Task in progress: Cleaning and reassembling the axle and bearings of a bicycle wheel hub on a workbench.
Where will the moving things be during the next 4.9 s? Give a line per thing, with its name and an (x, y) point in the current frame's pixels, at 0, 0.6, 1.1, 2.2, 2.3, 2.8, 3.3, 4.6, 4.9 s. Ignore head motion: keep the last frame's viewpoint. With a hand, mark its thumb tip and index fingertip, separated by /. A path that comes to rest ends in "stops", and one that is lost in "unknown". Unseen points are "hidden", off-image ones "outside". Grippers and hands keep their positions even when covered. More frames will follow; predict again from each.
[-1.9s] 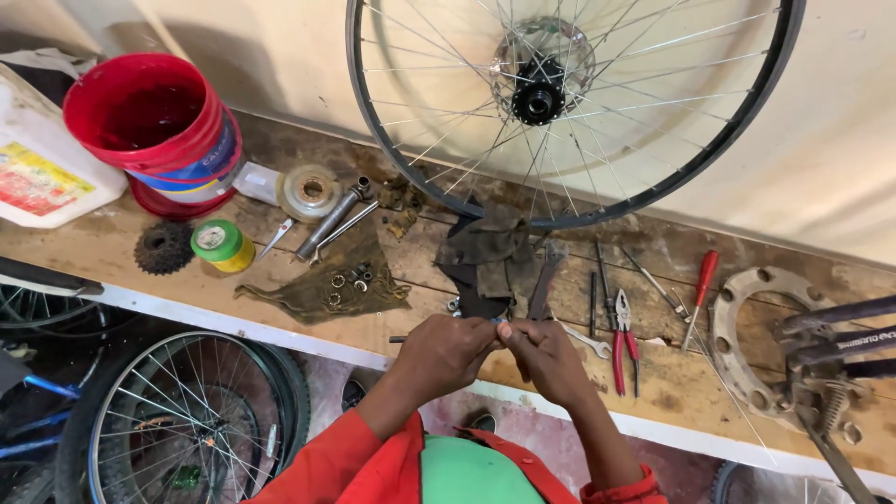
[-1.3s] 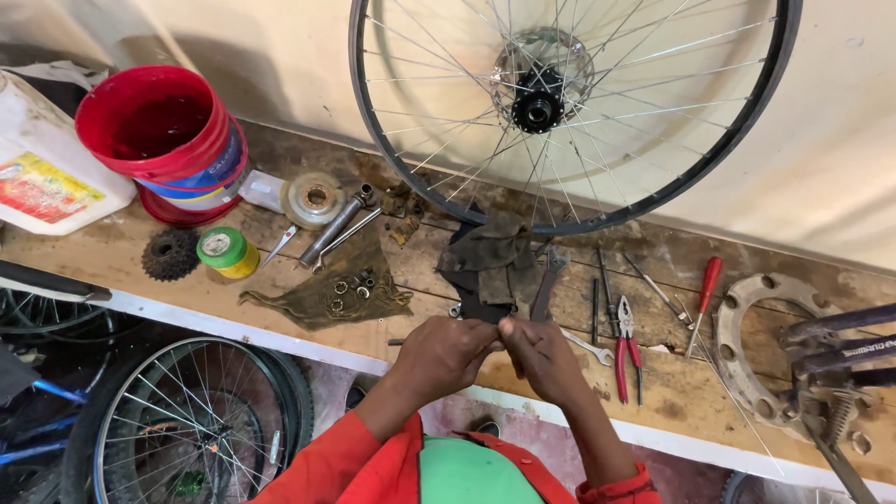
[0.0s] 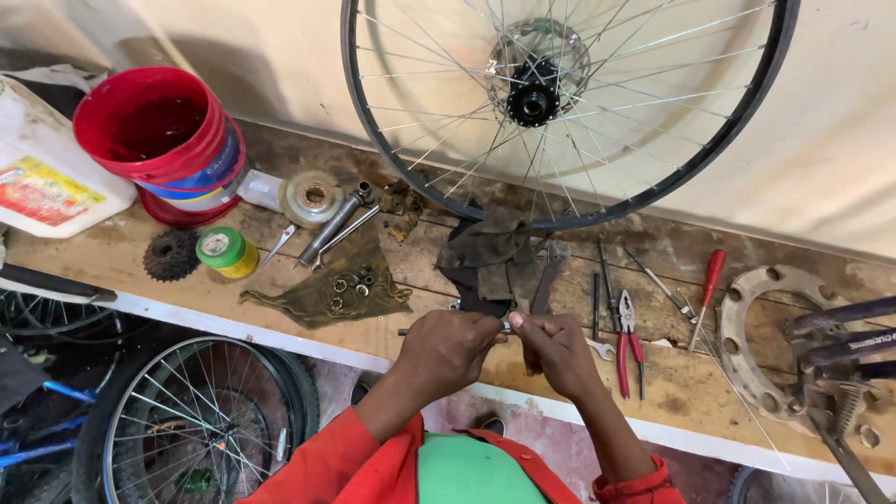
steel hub axle with cone: (473, 329) (479, 327) (490, 327) (492, 331) (493, 330) (499, 330) (484, 324) (461, 304) (445, 296)
left hand: (491, 338)/(481, 346) (496, 332)/(486, 342) (501, 330)/(490, 340) (509, 337)/(507, 344) (505, 336)/(505, 342) (511, 336)/(504, 342) (503, 329)/(503, 330) (480, 311)/(479, 311) (466, 302)/(464, 304)
right hand: (512, 313)/(524, 362) (511, 322)/(527, 359) (526, 339)/(528, 307) (534, 315)/(546, 367) (533, 313)/(549, 358) (525, 337)/(529, 327) (532, 310)/(531, 331) (505, 307)/(522, 297) (544, 283)/(531, 298)

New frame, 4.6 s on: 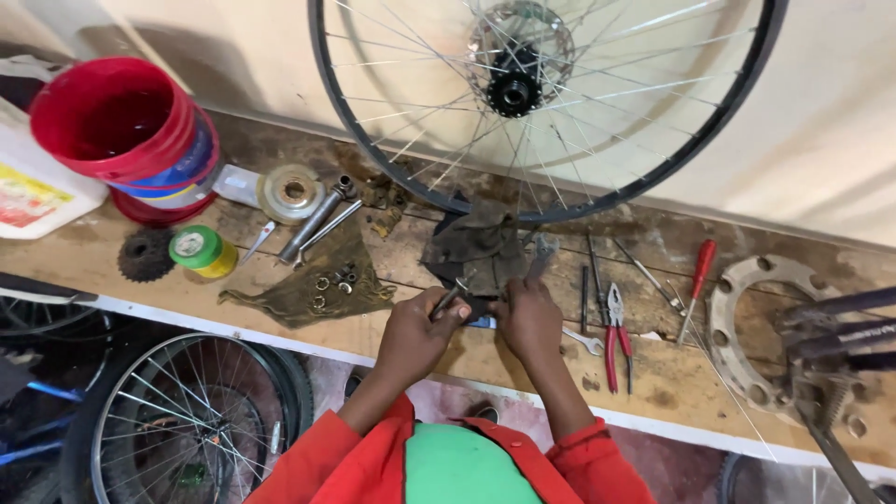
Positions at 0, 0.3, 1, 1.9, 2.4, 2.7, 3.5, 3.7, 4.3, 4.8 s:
steel hub axle with cone: (442, 304) (425, 296) (452, 286) (416, 340) (501, 453) (516, 447) (473, 424) (478, 413) (479, 418) (497, 438)
olive-grey rag: (479, 251) (479, 262) (477, 281) (478, 316) (551, 395) (595, 446) (522, 444) (524, 429) (523, 424) (541, 447)
left hand: (462, 311)/(462, 310) (446, 302)/(446, 304) (469, 297)/(470, 299) (440, 354)/(429, 365) (525, 468)/(517, 465) (515, 451)/(530, 460) (480, 422)/(471, 444) (476, 426)/(467, 426) (482, 418)/(480, 411) (506, 451)/(496, 442)
right hand: (490, 303)/(508, 292) (530, 278)/(518, 294) (495, 303)/(518, 301) (463, 334)/(452, 322) (595, 405)/(557, 390) (597, 433)/(563, 425) (516, 447)/(525, 455) (512, 434)/(517, 454) (523, 430)/(522, 438) (551, 449)/(543, 459)

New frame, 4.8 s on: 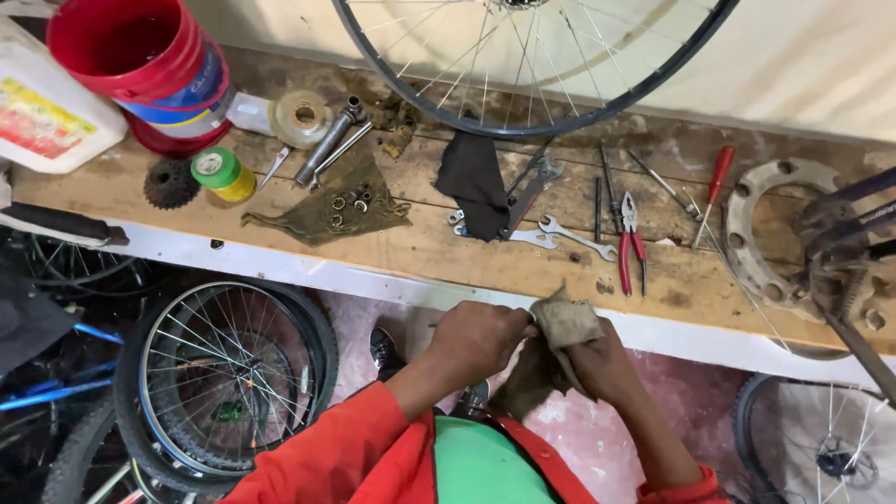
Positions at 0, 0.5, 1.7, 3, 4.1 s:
steel hub axle with cone: (515, 328) (489, 314) (535, 332) (508, 267) (458, 230)
olive-grey rag: (557, 336) (540, 321) (579, 325) (573, 295) (512, 248)
left hand: (524, 333)/(514, 329) (497, 322)/(497, 320) (547, 332)/(532, 334) (520, 275)/(511, 272) (475, 230)/(458, 243)
right hand: (567, 337)/(559, 348) (537, 302)/(528, 316) (571, 332)/(585, 341) (563, 293)/(573, 304) (505, 237)/(505, 235)

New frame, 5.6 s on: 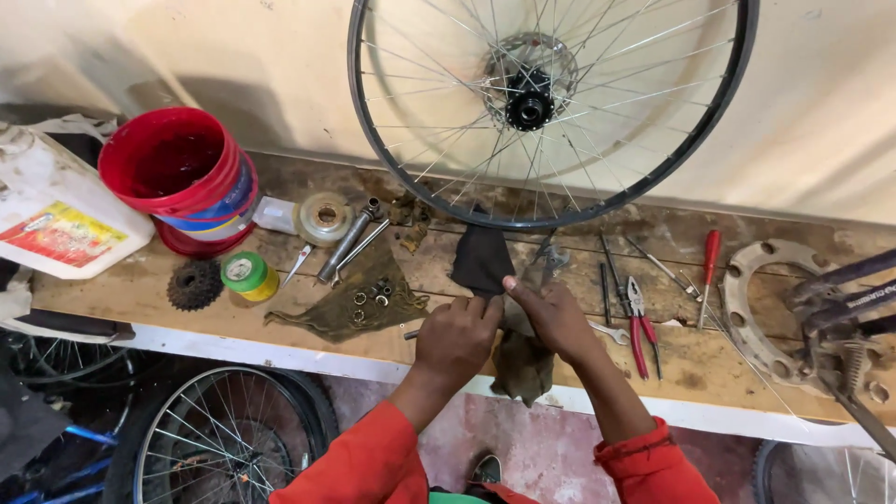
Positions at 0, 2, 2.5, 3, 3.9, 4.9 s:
steel hub axle with cone: (476, 318) (542, 332) (561, 367) (590, 370) (616, 393) (530, 354)
olive-grey rag: (522, 353) (510, 297) stops
left hand: (489, 321)/(494, 305) (552, 338)/(551, 341) (571, 365)/(561, 380) (600, 372)/(589, 388) (627, 405)/(610, 423) (554, 369)/(538, 367)

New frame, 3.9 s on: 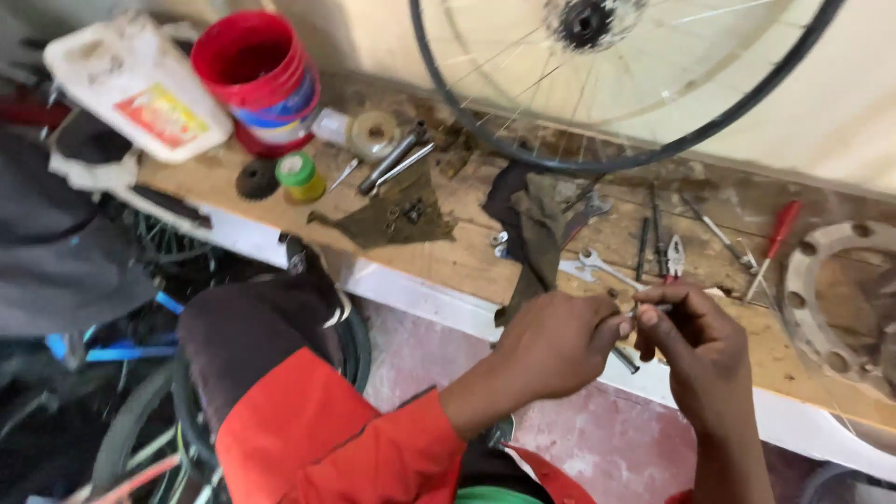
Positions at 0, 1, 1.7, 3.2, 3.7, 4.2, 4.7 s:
steel hub axle with cone: (619, 316) (541, 274) (523, 285) (513, 266) (509, 252) (515, 243) (511, 233)
olive-grey rag: (540, 241) (540, 241) (540, 241) (540, 253) (582, 276) (574, 299) (538, 265)
left hand: (625, 323)/(606, 343) (562, 290)/(547, 288) (537, 294)/(521, 292) (520, 270)/(516, 275) (511, 256)/(513, 260) (529, 250)/(517, 254) (517, 237)/(530, 232)
right hand: (644, 312)/(639, 305) (585, 260)/(584, 307) (542, 276)/(554, 296) (553, 276)/(565, 280) (607, 256)/(594, 270) (594, 280)/(596, 268) (529, 253)/(540, 238)

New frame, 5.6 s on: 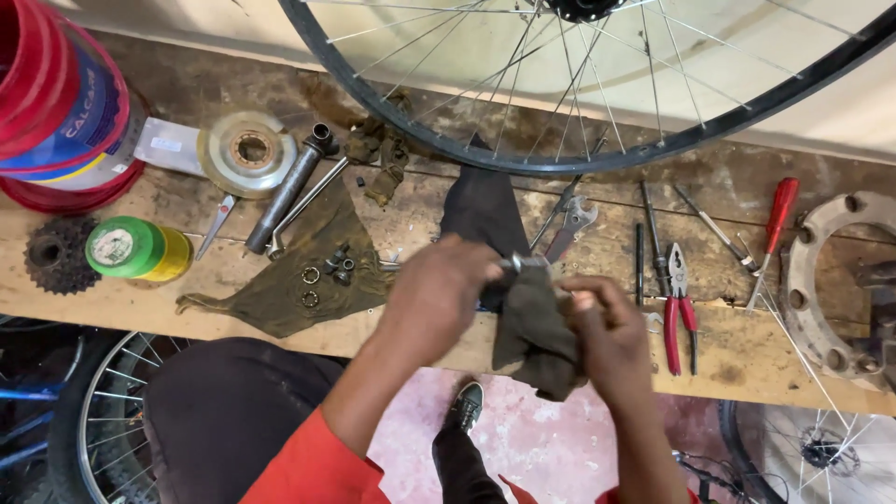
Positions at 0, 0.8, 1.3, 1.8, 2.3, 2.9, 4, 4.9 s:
steel hub axle with cone: (473, 265) (498, 249) (474, 237) (392, 204) (346, 181) (367, 179) (399, 191) (487, 143)
olive-grey rag: (538, 333) (548, 327) (491, 290) (601, 302) (411, 147) (575, 273) (547, 274) (531, 232)
black cloth: (484, 217) (484, 217) (484, 217) (484, 217) (484, 217) (484, 217) (486, 209) (498, 187)
left hand: (472, 275)/(487, 291) (499, 252)/(517, 262) (479, 243)/(507, 246) (396, 200)/(430, 193) (347, 178)/(380, 173) (368, 184)/(398, 182) (398, 195)/(429, 198) (499, 144)/(506, 133)
right hand: (578, 296)/(563, 298) (583, 321)/(584, 278) (513, 270)/(512, 239) (598, 184)/(587, 185) (403, 118)/(408, 92) (541, 230)/(555, 214) (521, 216)/(530, 218) (538, 155)/(522, 159)

